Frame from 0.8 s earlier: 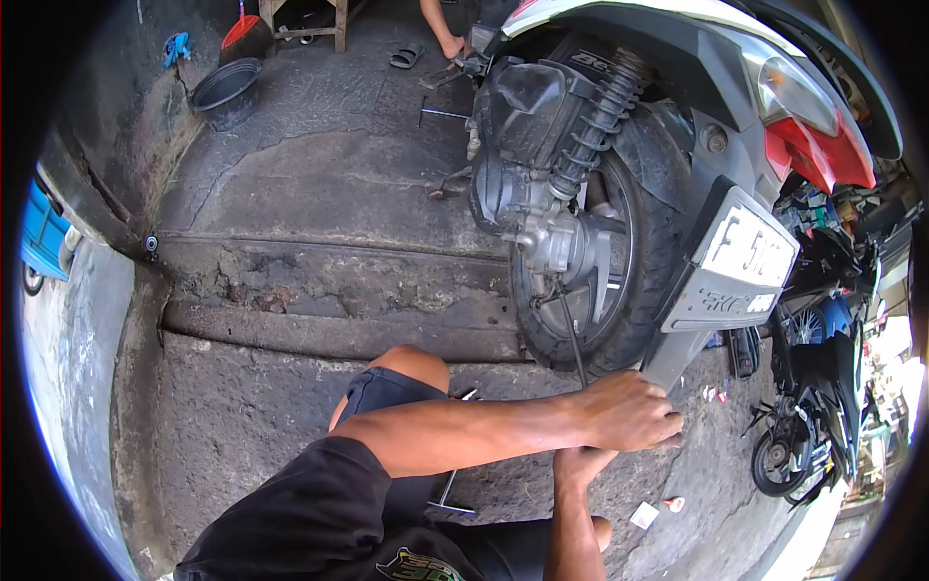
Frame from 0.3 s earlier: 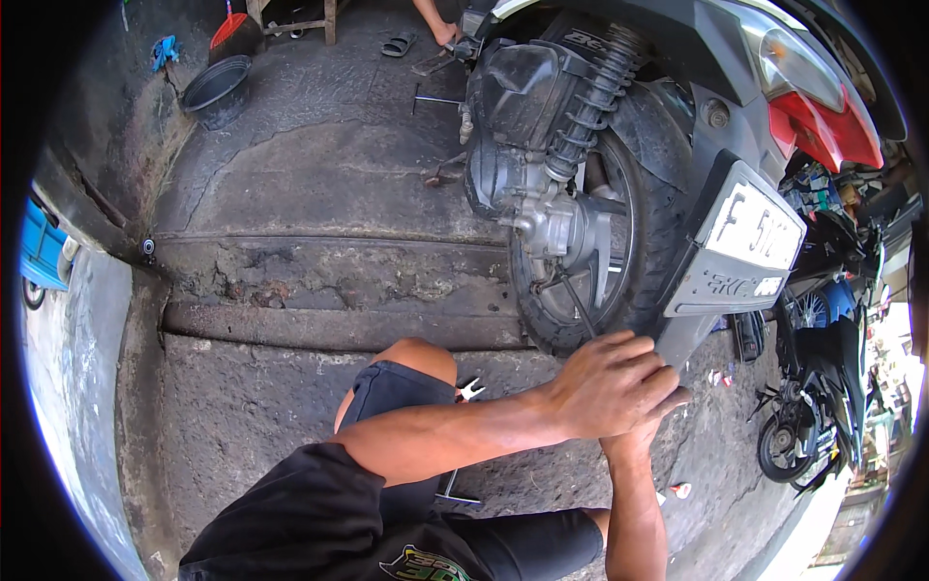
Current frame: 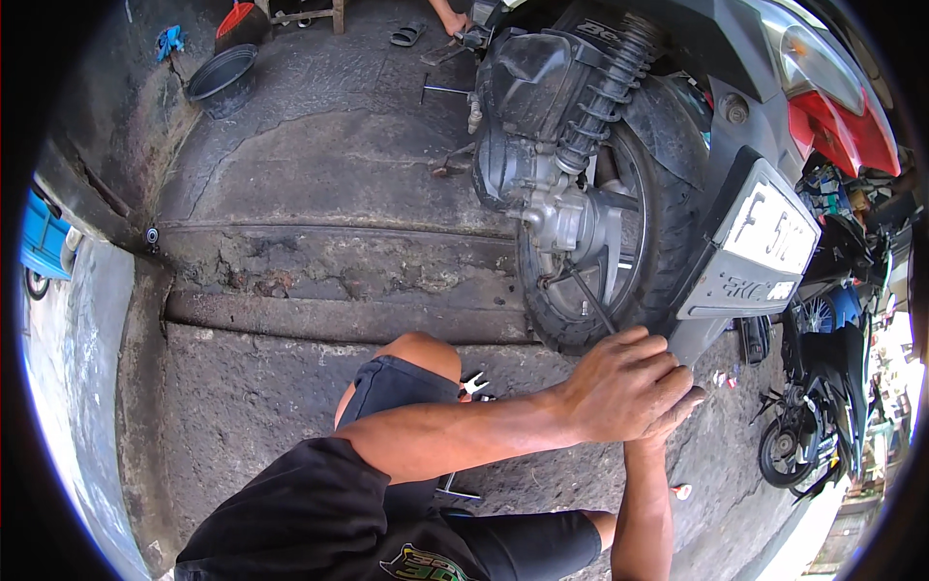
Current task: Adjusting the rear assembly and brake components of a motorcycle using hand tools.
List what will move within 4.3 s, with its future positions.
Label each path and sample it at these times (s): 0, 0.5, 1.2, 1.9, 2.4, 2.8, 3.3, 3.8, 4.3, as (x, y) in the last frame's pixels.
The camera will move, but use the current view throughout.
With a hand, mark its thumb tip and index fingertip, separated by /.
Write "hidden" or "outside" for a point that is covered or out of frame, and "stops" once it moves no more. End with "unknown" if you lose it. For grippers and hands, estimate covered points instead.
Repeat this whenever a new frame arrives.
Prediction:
long metal T-handle socket wrench: (605, 317) (603, 315) (614, 323) (570, 439) (556, 433) (549, 433) (538, 441) stops
left hand: (690, 396)/(671, 380) (734, 369)/(707, 360) (746, 372)/(714, 357) (575, 328)/(553, 312) (424, 291)/(420, 280) (453, 289)/(450, 284) (547, 260)/(548, 264) (549, 248)/(549, 246) (554, 251)/(554, 250)
right hand: (641, 372)/(642, 376) (664, 354)/(675, 347) (663, 353)/(697, 346) (607, 447)/(611, 435) (530, 469)/(531, 465) (500, 441)/(506, 434) (480, 393)/(486, 383) (488, 391)/(494, 378) (512, 356)/(522, 347)

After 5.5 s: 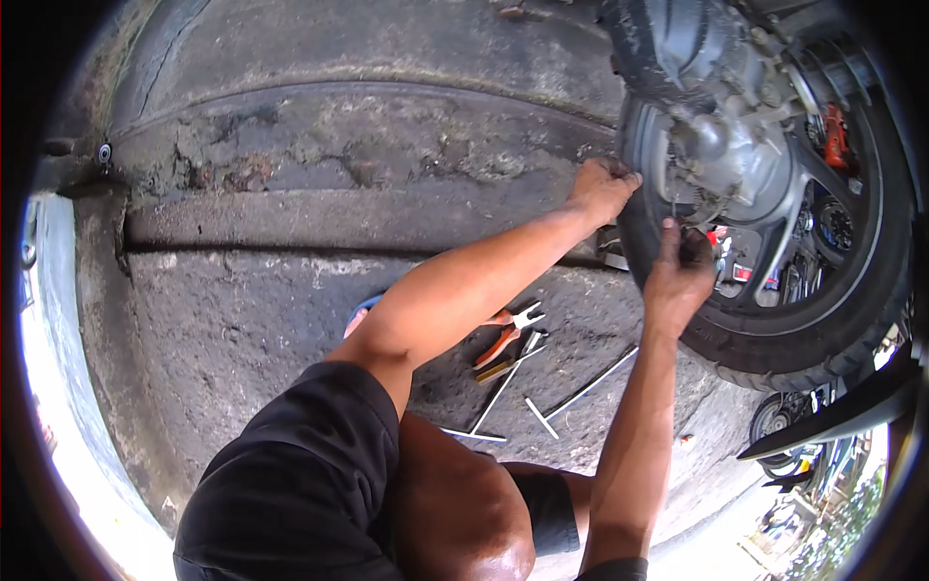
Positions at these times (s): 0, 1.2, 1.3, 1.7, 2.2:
left hand: (638, 171)/(631, 182) (601, 238)/(596, 233) (598, 238)/(591, 233) (562, 270)/(568, 256) (542, 327)/(536, 321)
right hand: (674, 218)/(680, 229) (571, 425)/(585, 400) (572, 424)/(585, 399) (566, 439)/(583, 406) (519, 482)/(531, 438)

